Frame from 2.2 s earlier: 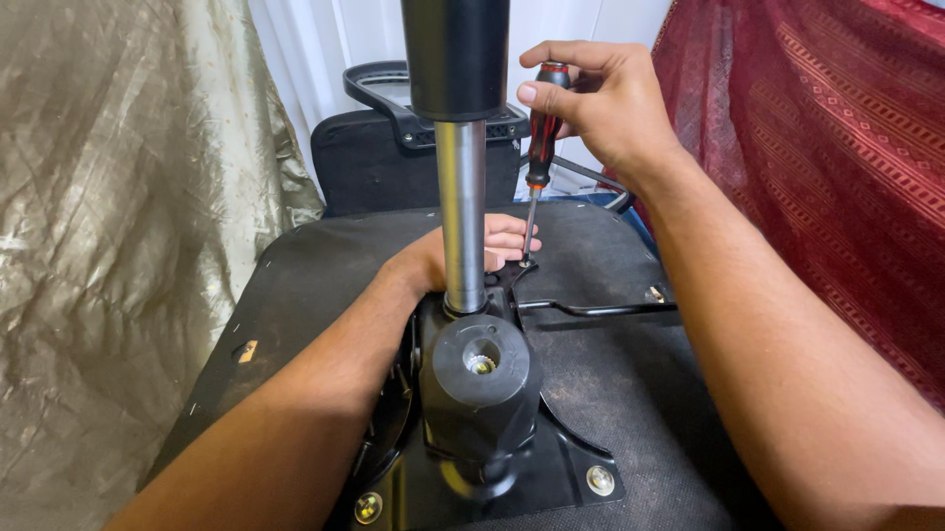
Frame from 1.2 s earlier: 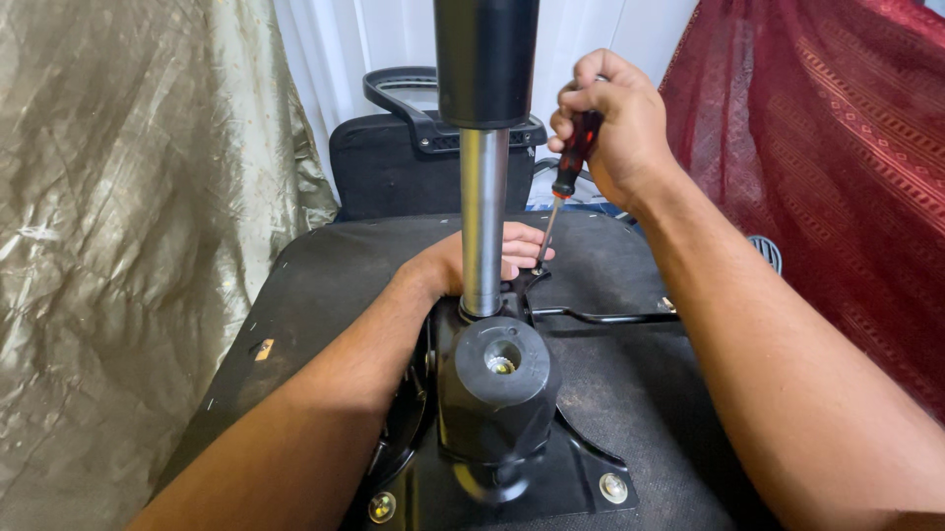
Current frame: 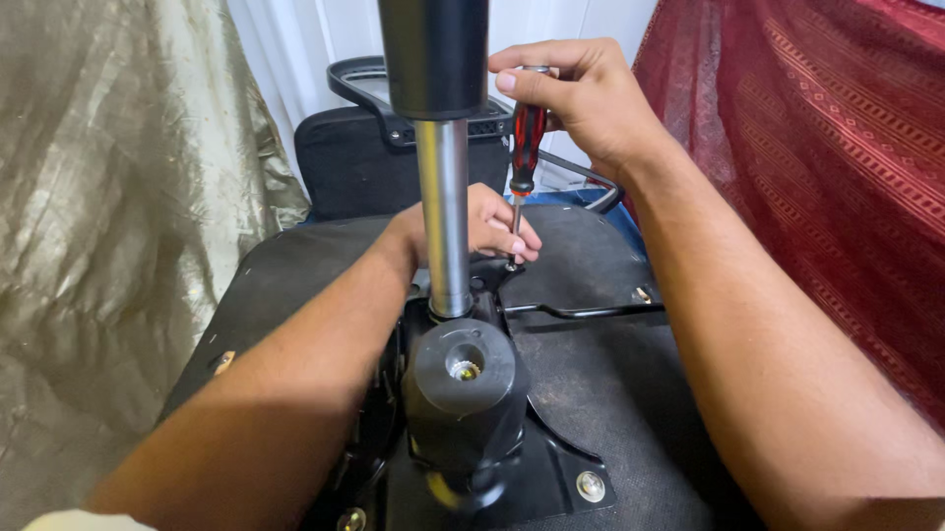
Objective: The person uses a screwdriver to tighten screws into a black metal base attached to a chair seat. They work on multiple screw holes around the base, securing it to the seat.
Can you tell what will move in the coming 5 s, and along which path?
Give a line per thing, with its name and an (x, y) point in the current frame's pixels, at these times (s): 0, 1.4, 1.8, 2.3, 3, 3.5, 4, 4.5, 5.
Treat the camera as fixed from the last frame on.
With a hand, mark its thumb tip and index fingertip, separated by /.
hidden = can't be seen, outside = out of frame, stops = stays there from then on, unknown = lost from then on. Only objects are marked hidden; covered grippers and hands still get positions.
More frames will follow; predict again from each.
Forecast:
left hand: (517, 248)/(533, 246) (527, 233)/(513, 227) (514, 226)/(528, 219) (517, 228)/(512, 219) (520, 229)/(532, 224) (522, 233)/(508, 229) (508, 224)/(527, 216) (518, 236)/(501, 226) (509, 236)/(528, 223)
right hand: (504, 85)/(494, 70) (491, 84)/(487, 64) (540, 66)/(515, 46) (512, 70)/(513, 56) (549, 61)/(518, 45) (522, 64)/(512, 66) (569, 62)/(524, 50) (517, 71)/(510, 68) (543, 63)/(514, 52)

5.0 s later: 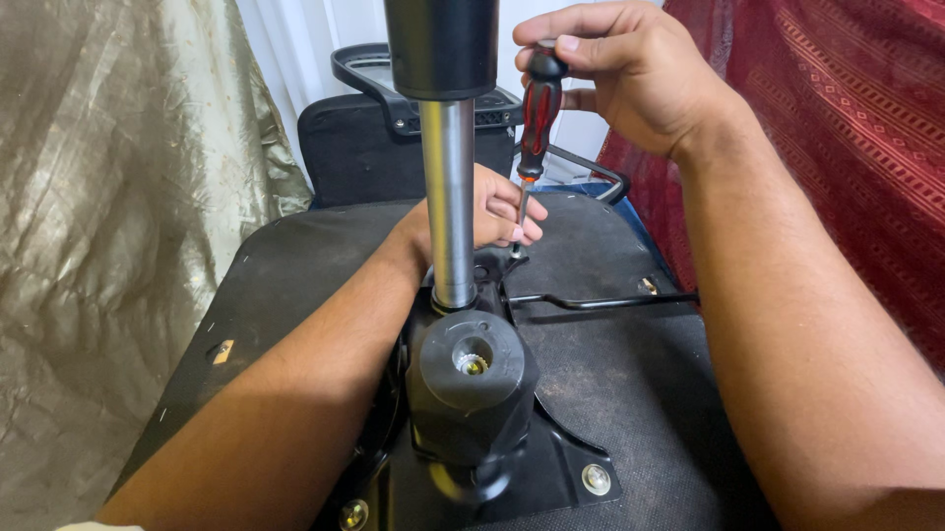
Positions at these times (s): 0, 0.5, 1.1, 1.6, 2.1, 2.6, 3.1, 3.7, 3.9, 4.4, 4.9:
left hand: (519, 228)/(539, 215) (528, 235)/(532, 218) (527, 233)/(535, 211) (529, 231)/(532, 218) (533, 231)/(530, 218) (521, 235)/(539, 224) (531, 235)/(530, 220) (525, 241)/(526, 231) (529, 243)/(521, 233) (518, 226)/(532, 220) (532, 233)/(516, 225)
right hand: (559, 47)/(529, 35) (554, 52)/(538, 40) (560, 46)/(530, 40) (546, 49)/(524, 37) (535, 69)/(527, 41) (546, 56)/(523, 31) (539, 67)/(518, 41) (540, 64)/(524, 40) (526, 80)/(513, 49) (547, 52)/(524, 28) (530, 73)/(520, 45)

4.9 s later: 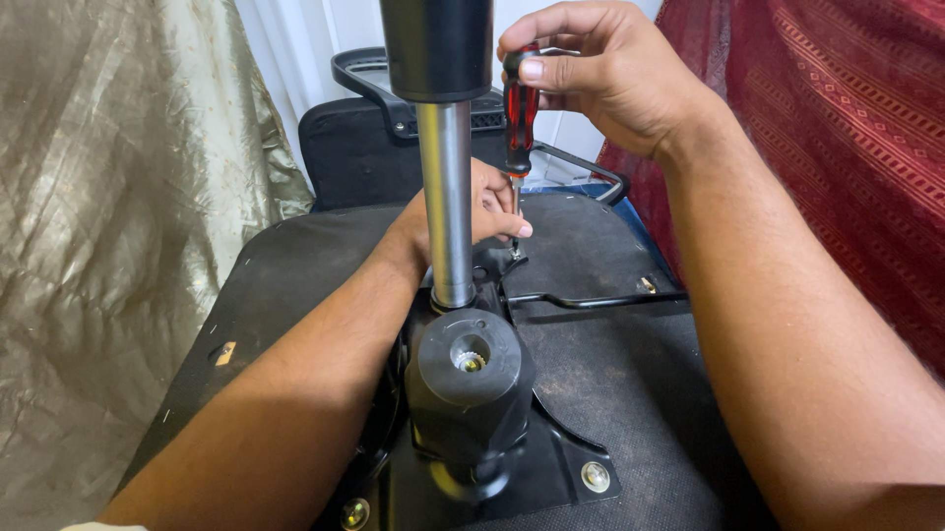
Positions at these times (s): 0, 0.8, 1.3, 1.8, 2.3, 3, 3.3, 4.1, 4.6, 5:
red and black screwdriver: (518, 143) (530, 144) (517, 122) (414, 155) (369, 177) (353, 186) (350, 177) (334, 174) (334, 170) (346, 170)
left hand: (529, 233)/(513, 226) (523, 244)/(520, 234) (499, 224)/(496, 211) (396, 247)/(403, 235) (375, 277)/(375, 267) (381, 289)/(386, 262) (378, 282)/(383, 255) (367, 285)/(381, 258) (385, 277)/(392, 234) (386, 277)/(368, 213)
right hand: (524, 74)/(514, 46) (524, 79)/(505, 40) (516, 60)/(493, 8) (419, 107)/(398, 50) (339, 145)/(316, 78) (327, 143)/(308, 78) (321, 135)/(305, 64) (318, 138)/(280, 62) (337, 108)/(280, 57) (345, 121)/(302, 65)

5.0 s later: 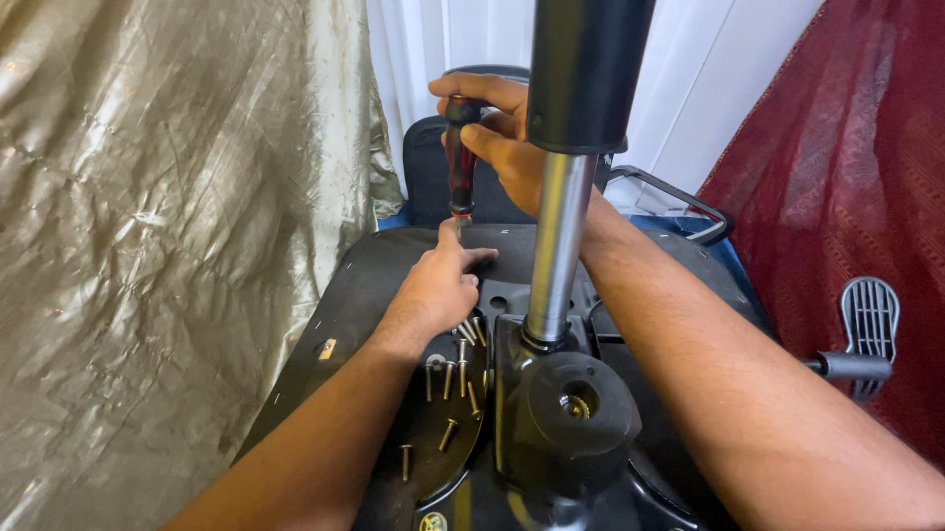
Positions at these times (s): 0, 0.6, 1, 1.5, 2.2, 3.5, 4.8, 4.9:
left hand: (469, 279)/(460, 218) (465, 279)/(463, 227) (462, 284)/(471, 229) (464, 284)/(474, 231) (459, 283)/(481, 253) (460, 284)/(482, 258) (458, 286)/(483, 248) (458, 287)/(484, 247)
right hand: (467, 138)/(440, 87) (455, 145)/(439, 87) (445, 136)/(441, 88) (445, 155)/(441, 90) (466, 151)/(435, 85) (445, 148)/(434, 93) (441, 158)/(442, 96) (438, 158)/(448, 99)

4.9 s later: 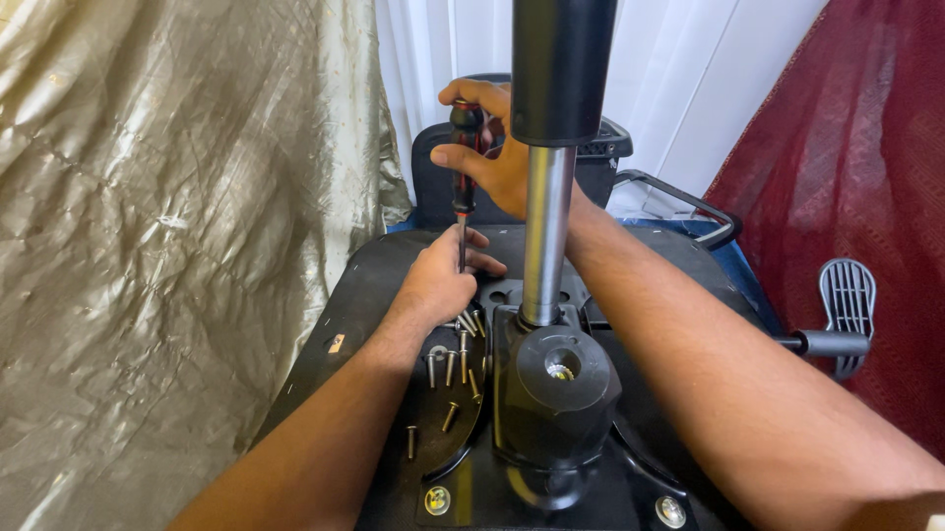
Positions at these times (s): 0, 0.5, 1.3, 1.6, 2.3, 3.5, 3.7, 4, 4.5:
right hand: (435, 157)/(444, 101) (447, 145)/(430, 93) (454, 144)/(432, 89) (453, 139)/(435, 90) (446, 141)/(451, 118) (478, 111)/(441, 96) (460, 125)/(435, 102) (441, 132)/(448, 117) (451, 128)/(430, 103)

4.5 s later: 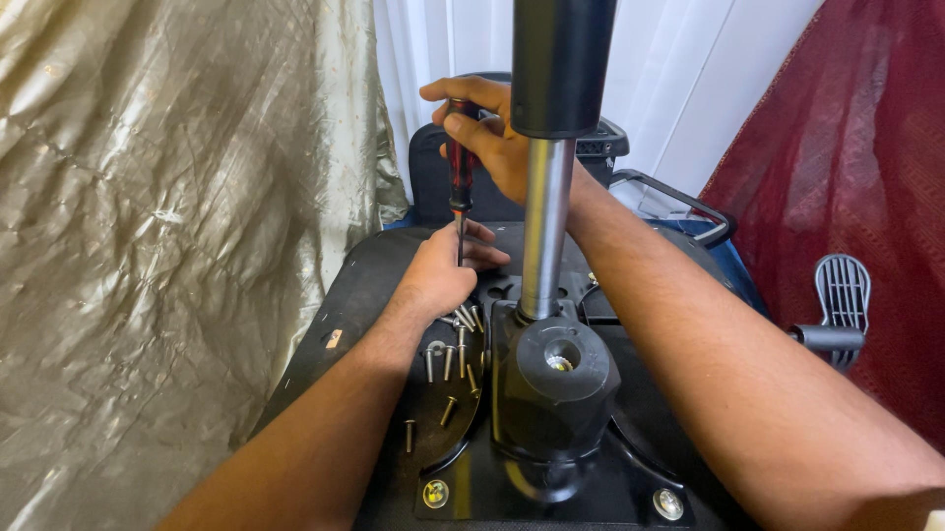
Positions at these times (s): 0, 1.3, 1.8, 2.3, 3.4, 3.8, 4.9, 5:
right hand: (449, 121)/(428, 96) (446, 131)/(431, 88) (445, 143)/(438, 97) (465, 138)/(441, 84) (443, 164)/(436, 97) (460, 160)/(442, 93) (466, 144)/(452, 95) (466, 147)/(450, 97)

